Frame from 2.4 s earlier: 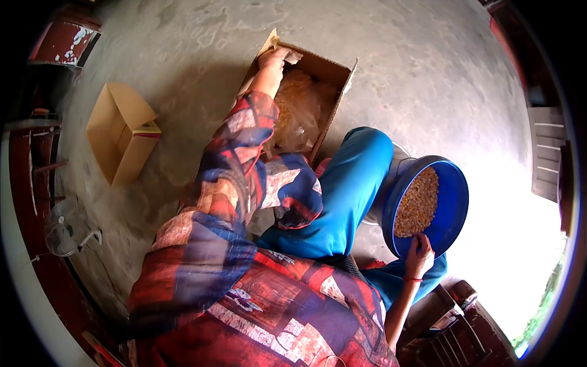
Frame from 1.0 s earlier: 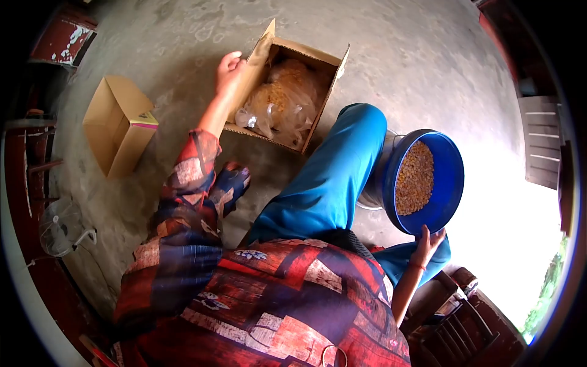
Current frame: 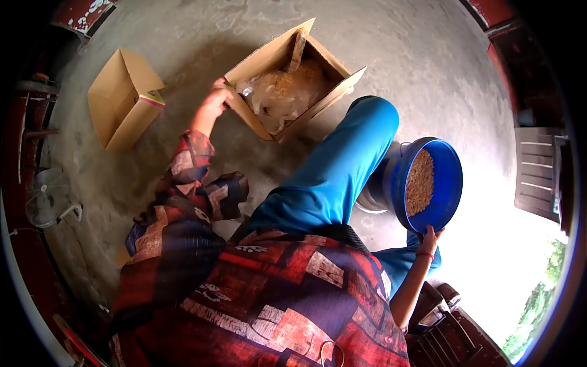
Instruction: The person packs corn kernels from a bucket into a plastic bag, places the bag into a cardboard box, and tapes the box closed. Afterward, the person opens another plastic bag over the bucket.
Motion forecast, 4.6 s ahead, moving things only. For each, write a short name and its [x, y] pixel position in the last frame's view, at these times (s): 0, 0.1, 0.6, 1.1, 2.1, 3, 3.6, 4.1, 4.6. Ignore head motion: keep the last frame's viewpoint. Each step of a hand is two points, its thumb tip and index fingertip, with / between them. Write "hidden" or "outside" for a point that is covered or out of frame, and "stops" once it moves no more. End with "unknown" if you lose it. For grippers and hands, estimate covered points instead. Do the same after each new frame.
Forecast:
brown cardboard box holding bagged corn: [289, 84] [288, 83] [286, 77] [282, 73] [284, 72] [304, 69] [304, 69] [293, 84] [287, 83]
strip of used packing tape: [297, 51] [297, 51] [296, 38] [299, 39] [278, 60] [394, 18] [424, 69] [471, 137] [407, 85]
left hand: [231, 96]/[231, 78] [225, 90]/[224, 73] [295, 44]/[292, 43] [301, 35]/[300, 39] [280, 70]/[278, 71] [363, 48]/[366, 43] [381, 23]/[390, 23] [263, 70]/[252, 45] [228, 93]/[208, 82]
right hand: [428, 225]/[441, 224] [429, 225]/[442, 225] [455, 124]/[453, 111] [313, 62]/[319, 52] [333, 45]/[337, 46] [410, 40]/[380, 24] [434, 70]/[438, 58] [492, 137]/[491, 124] [420, 77]/[413, 64]

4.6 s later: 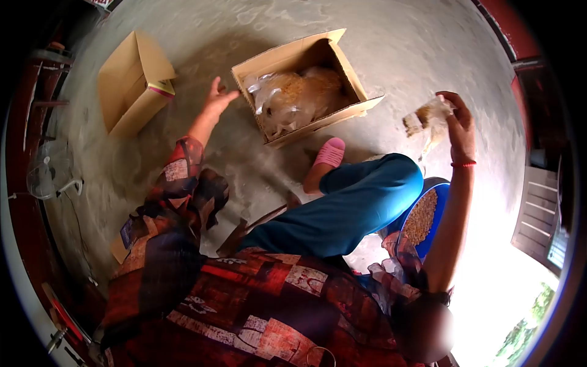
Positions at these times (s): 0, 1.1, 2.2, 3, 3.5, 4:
strip of used packing tape: [429, 119] [356, 139] [339, 139] [334, 140] [331, 133] hidden
left hand: [237, 93]/[218, 78] [242, 79]/[232, 71] [293, 132]/[296, 110] [295, 111]/[298, 108] [354, 113]/[355, 89] [331, 92]/[336, 87]
right hand: [444, 110]/[439, 95] [366, 123]/[359, 115] [360, 129]/[351, 113] [362, 130]/[354, 112] [360, 128]/[353, 112] [360, 128]/[354, 117]

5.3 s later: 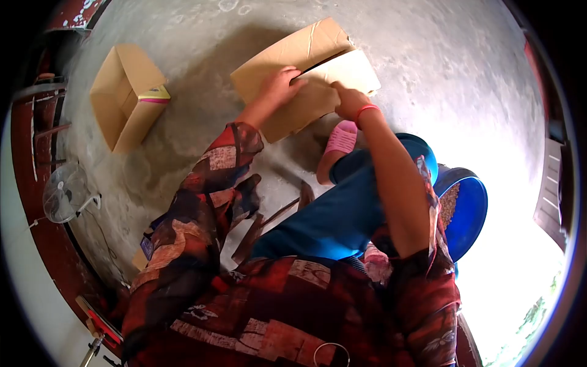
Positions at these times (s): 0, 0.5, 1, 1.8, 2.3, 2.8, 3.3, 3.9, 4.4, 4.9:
strip of used packing tape: hidden [311, 76] [301, 82] [308, 76] [305, 78] [308, 79] [307, 80] [312, 85] [309, 82] [305, 83]
left hand: [302, 81]/[299, 69] [311, 75]/[302, 78] [289, 51]/[284, 52] [286, 48]/[281, 47] [276, 38]/[268, 39] [274, 44]/[271, 46] [276, 38]/[272, 40] [289, 51]/[273, 43] [292, 55]/[274, 43] [292, 55]/[276, 43]
right hand: [339, 104]/[335, 88] [318, 83]/[319, 91] [313, 91]/[317, 93] [325, 92]/[328, 92] [325, 94]/[329, 96] [338, 116]/[343, 116] [339, 122]/[345, 120] [347, 130]/[348, 127] [345, 127]/[347, 125] [342, 114]/[347, 113]

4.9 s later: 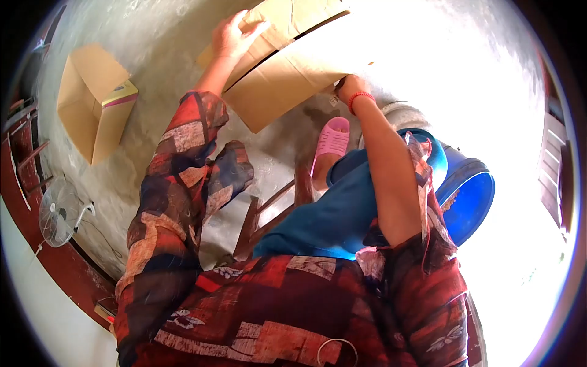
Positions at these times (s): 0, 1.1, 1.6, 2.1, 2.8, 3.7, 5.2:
strip of used packing tape: [288, 55] [294, 51] [299, 58] [295, 49] [295, 45] [301, 48] [318, 66]
left hand: [268, 24]/[246, 11] [265, 20]/[243, 9] [279, 41]/[241, 8] [282, 38]/outside [286, 39]/[255, 6] [280, 20]/outside [286, 33]/[272, 11]
right hand: [336, 87]/[341, 84] [319, 92]/[317, 95] [322, 111]/[328, 117] [313, 76]/[308, 73] [311, 76]/[308, 73] [309, 74]/[306, 73] [349, 80]/[354, 73]

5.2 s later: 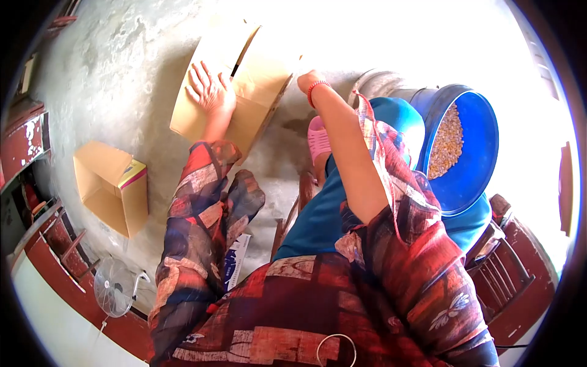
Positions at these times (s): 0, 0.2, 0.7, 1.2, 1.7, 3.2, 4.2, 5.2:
strip of used packing tape: [246, 92] [255, 97] [255, 97] [255, 97] [232, 85] [243, 88] [243, 89] [224, 84]
left hand: [224, 73]/[203, 63] [222, 73]/[202, 61] [234, 73]/[213, 61] [234, 69]/[208, 53] [274, 105]/[267, 76] [225, 81]/[221, 80] [252, 87]/[230, 78] [274, 100]/[242, 81]
right hand: [304, 81]/[308, 71] [300, 62]/[311, 57] [309, 38]/[322, 27] [288, 67]/[281, 68] [307, 59]/[297, 52] [471, 198]/[472, 194] [472, 193]/[473, 188] [470, 189]/[472, 181]

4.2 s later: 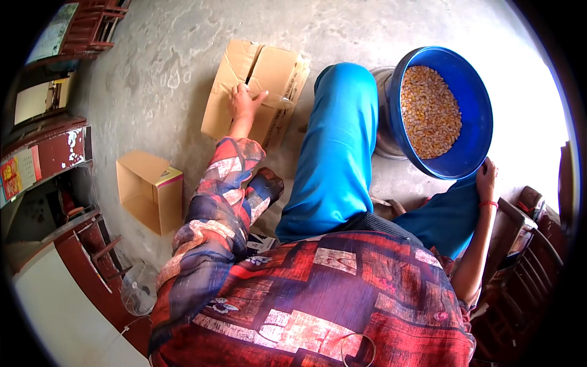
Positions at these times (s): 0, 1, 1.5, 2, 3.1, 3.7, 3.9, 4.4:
brown cardboard box holding bagged corn: [255, 95] [255, 98] [254, 96] [253, 94] [248, 90] [248, 73] [231, 72] [203, 103]
strip of used packing tape: [257, 95] [241, 93] [235, 92] [187, 114] stops
left hand: [264, 94]/[247, 88] [283, 104]/[255, 89] [269, 105]/[246, 87] [265, 93]/[241, 86] [249, 106]/[236, 86] [263, 117]/[258, 97] [265, 116]/[260, 96] [253, 131]/[247, 114]

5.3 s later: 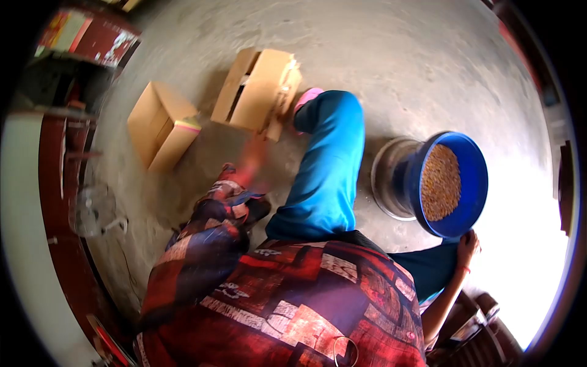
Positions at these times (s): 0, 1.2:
left hand: [264, 153]/[265, 137] [196, 150]/[193, 150]

